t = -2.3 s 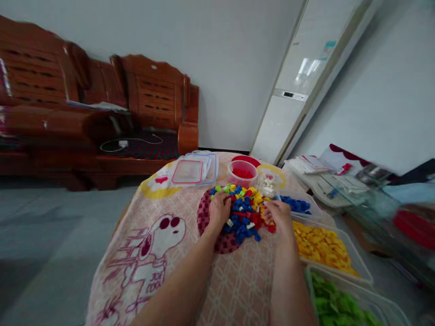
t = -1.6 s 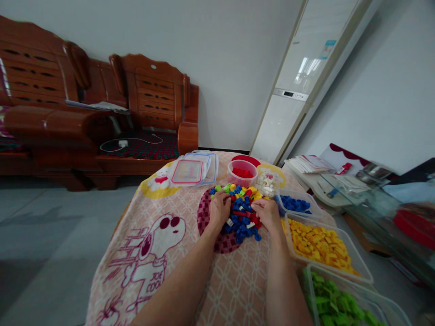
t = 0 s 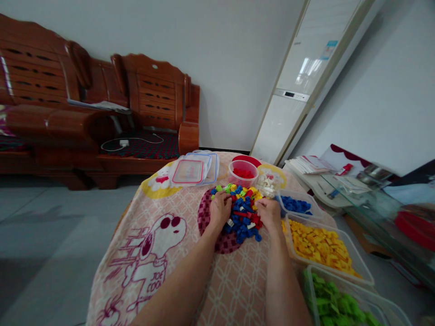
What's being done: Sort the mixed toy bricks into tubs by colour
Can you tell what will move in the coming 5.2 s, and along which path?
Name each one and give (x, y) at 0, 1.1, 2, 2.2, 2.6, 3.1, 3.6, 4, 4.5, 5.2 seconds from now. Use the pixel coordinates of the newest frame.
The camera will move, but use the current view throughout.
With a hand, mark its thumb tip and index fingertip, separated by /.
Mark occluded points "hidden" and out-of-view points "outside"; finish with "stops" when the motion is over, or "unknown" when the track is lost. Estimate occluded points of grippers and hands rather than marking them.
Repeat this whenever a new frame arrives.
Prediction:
right hand: (257, 203)/(253, 206) (259, 202)/(259, 203) (254, 200)/(255, 194) (250, 203)/(251, 197) (249, 206)/(249, 204) (265, 197)/(266, 197) (276, 197)/(276, 196) (249, 203)/(249, 204) (254, 202)/(253, 203) (277, 197)/(277, 201)

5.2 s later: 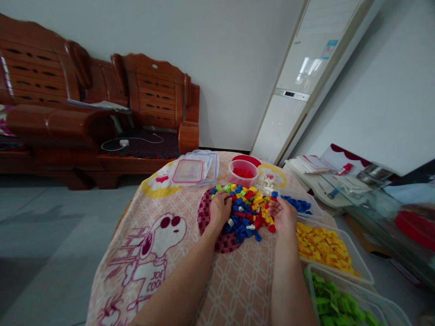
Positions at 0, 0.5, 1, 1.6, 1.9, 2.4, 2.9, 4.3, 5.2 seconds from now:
right hand: (277, 197)/(277, 201) (261, 204)/(260, 206) (260, 205)/(259, 202) (257, 202)/(259, 203) (287, 199)/(294, 196) (252, 199)/(249, 201) (242, 205)/(243, 204) (249, 201)/(247, 200) (253, 200)/(252, 197)

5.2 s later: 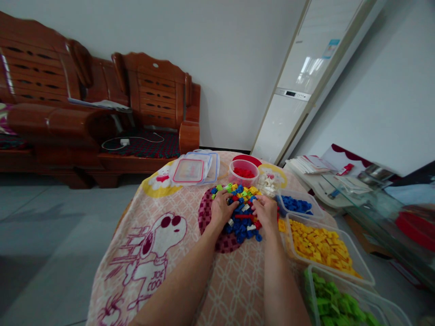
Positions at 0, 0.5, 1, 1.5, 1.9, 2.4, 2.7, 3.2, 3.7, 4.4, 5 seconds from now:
small blue toy brick: hidden hidden hidden hidden hidden (244, 205) (252, 202) (293, 203) hidden hidden hidden
right hand: (254, 200)/(252, 197) (286, 200)/(293, 195) (245, 200)/(242, 194) (245, 204)/(241, 201) (244, 205)/(240, 206) (243, 207)/(240, 204) (251, 204)/(248, 200) (288, 202)/(291, 196) (251, 204)/(248, 208) (253, 212)/(250, 208) (255, 210)/(254, 210)

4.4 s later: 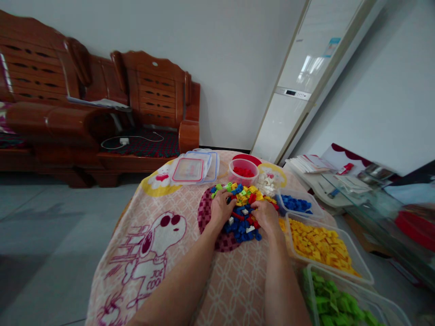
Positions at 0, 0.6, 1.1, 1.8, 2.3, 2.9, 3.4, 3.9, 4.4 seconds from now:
right hand: (253, 211)/(250, 207) (254, 209)/(253, 209) (289, 199)/(298, 195) (251, 208)/(248, 203) (249, 209)/(249, 206) (248, 209)/(246, 205) (247, 209)/(246, 208) (248, 207)/(249, 208) (293, 198)/(296, 200)

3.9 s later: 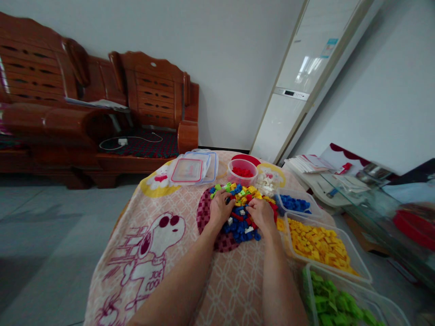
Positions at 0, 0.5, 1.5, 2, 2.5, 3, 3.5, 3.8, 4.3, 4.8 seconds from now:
small blue toy brick: hidden hidden hidden hidden hidden hidden hidden hidden (255, 201) (268, 199)
right hand: (247, 207)/(248, 209) (292, 198)/(295, 200) (247, 207)/(247, 206) (251, 204)/(251, 207) (286, 199)/(290, 199) (252, 206)/(249, 208) (248, 213)/(246, 215) (248, 211)/(246, 211) (253, 203)/(251, 202) (273, 195)/(272, 196)

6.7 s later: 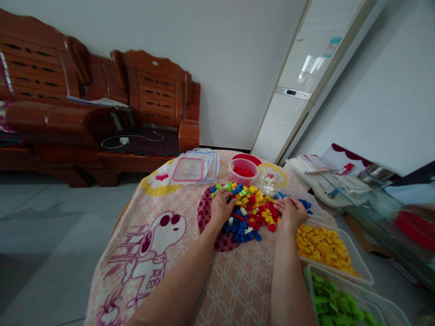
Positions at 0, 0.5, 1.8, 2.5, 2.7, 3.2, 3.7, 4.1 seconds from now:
right hand: (286, 197)/(288, 198) (266, 197)/(266, 199) (263, 200)/(260, 199) (260, 206)/(261, 211) (260, 208)/(261, 212) (281, 199)/(280, 195) (269, 196)/(266, 194) (255, 203)/(250, 202)

